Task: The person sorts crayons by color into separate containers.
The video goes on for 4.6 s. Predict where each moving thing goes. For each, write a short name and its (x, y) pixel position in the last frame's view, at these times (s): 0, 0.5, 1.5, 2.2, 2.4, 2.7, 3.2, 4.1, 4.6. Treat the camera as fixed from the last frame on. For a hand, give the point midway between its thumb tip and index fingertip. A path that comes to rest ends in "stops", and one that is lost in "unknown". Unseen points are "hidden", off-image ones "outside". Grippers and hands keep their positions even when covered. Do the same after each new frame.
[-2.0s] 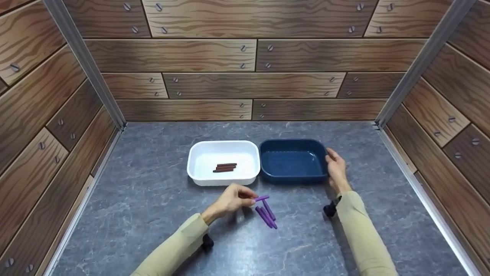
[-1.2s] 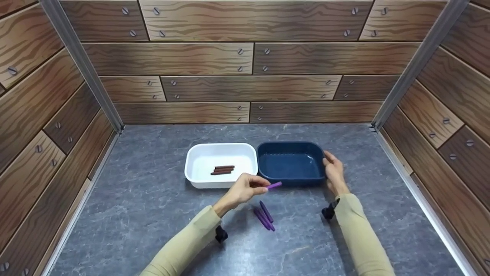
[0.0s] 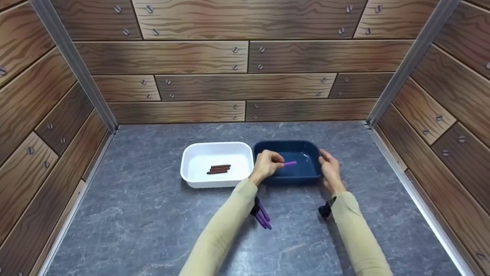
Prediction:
left hand: (290, 166) (290, 170) (289, 169) (290, 167) (288, 174) (281, 192) (271, 205) (270, 207) (270, 209)

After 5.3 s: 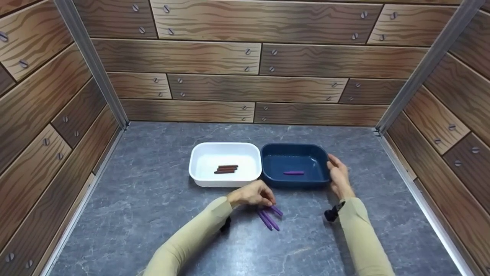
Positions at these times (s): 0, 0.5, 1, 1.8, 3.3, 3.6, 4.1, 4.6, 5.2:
purple crayon: (275, 209) (287, 203) (295, 186) (296, 163) (293, 170) stops
left hand: (280, 206) (290, 201) (297, 185) (298, 164) (295, 167) (293, 167) (297, 165) (296, 174) (282, 200)

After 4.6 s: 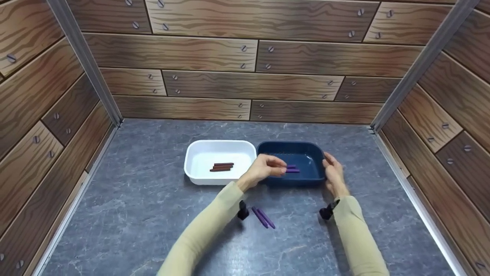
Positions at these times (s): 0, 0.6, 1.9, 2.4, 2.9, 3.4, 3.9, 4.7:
purple crayon: (266, 219) (266, 219) (265, 220) (266, 219) (269, 215) (276, 204) (281, 186) (283, 163)
left hand: (292, 172) (278, 198) (267, 215) (268, 215) (270, 212) (276, 203) (281, 188) (282, 166)

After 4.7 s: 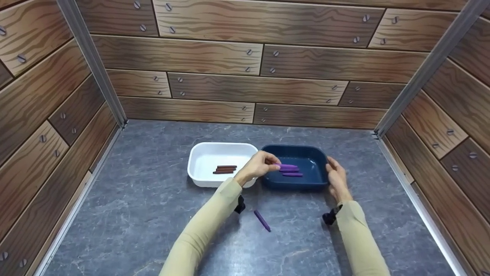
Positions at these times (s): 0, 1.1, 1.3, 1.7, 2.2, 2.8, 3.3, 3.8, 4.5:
purple crayon: (287, 166) (293, 157) (292, 159) (289, 165) stops
left hand: (286, 170) (293, 163) (293, 164) (290, 170) (292, 170) (297, 165) (296, 165) (288, 175) (271, 201)

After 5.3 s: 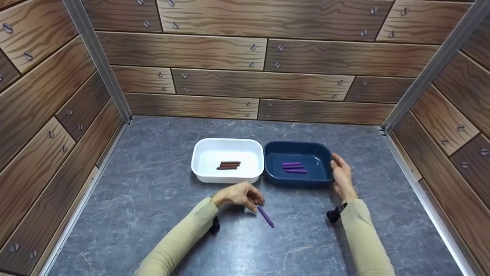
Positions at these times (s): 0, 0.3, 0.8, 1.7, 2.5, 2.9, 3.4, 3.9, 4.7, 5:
purple crayon: (266, 216) (266, 216) (265, 217) (269, 213) (279, 199) (287, 185) (295, 163) (297, 158) (292, 158) (291, 160)
left hand: (267, 209) (267, 211) (270, 215) (269, 213) (279, 199) (286, 186) (294, 166) (297, 162) (295, 163) (293, 164)

